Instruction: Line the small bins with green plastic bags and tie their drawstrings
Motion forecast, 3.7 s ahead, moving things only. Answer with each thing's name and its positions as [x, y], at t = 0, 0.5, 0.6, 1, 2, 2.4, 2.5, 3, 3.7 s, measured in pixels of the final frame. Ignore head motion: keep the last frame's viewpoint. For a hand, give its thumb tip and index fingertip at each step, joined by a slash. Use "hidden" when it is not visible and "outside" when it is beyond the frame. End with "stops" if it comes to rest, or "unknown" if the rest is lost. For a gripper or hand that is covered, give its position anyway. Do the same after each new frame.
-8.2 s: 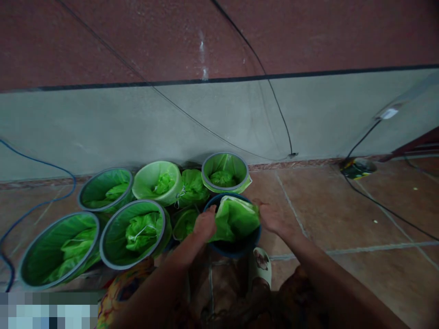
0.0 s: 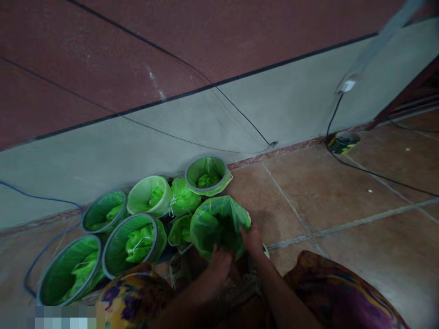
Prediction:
green plastic bag: [220, 228] [229, 234] [228, 234] [225, 232] [228, 237] [228, 234] [228, 235] stops
blue plastic bin: [221, 231] [229, 237] [228, 236] [226, 235] [228, 239] [228, 237] [228, 237] stops
left hand: [230, 262]/[234, 258] [235, 235]/[234, 221] [241, 235]/[239, 221] [245, 242]/[246, 243] [228, 224]/[229, 227] [222, 205]/[225, 204] [222, 202]/[224, 201] [212, 213]/[213, 207] [214, 212]/[212, 204]
right hand: [242, 227]/[247, 224] [265, 224]/[258, 223] [266, 225]/[260, 224] [253, 228]/[251, 226] [247, 218]/[247, 214] [243, 201]/[240, 201] [238, 201]/[235, 201] [243, 216]/[242, 209] [232, 208]/[231, 209]

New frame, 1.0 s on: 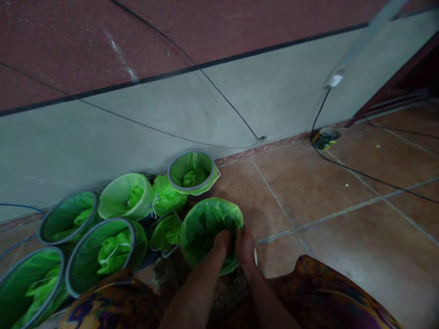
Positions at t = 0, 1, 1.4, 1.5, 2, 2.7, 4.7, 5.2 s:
green plastic bag: [211, 233] [214, 238] [214, 237] [214, 238] [216, 240] [215, 240] [211, 242] [211, 234]
left hand: [233, 242]/[234, 242] [215, 224]/[216, 227] [208, 205]/[211, 204] [208, 203]/[210, 201] [198, 214]/[199, 207] [199, 213]/[198, 204] [200, 207]/[199, 205] [193, 214]/[187, 198]
right hand: [241, 229]/[238, 225] [234, 217]/[234, 213] [231, 201]/[227, 200] [225, 201]/[222, 201] [230, 215]/[229, 208] [219, 208]/[218, 208] [209, 203]/[212, 206] [227, 207]/[230, 208]

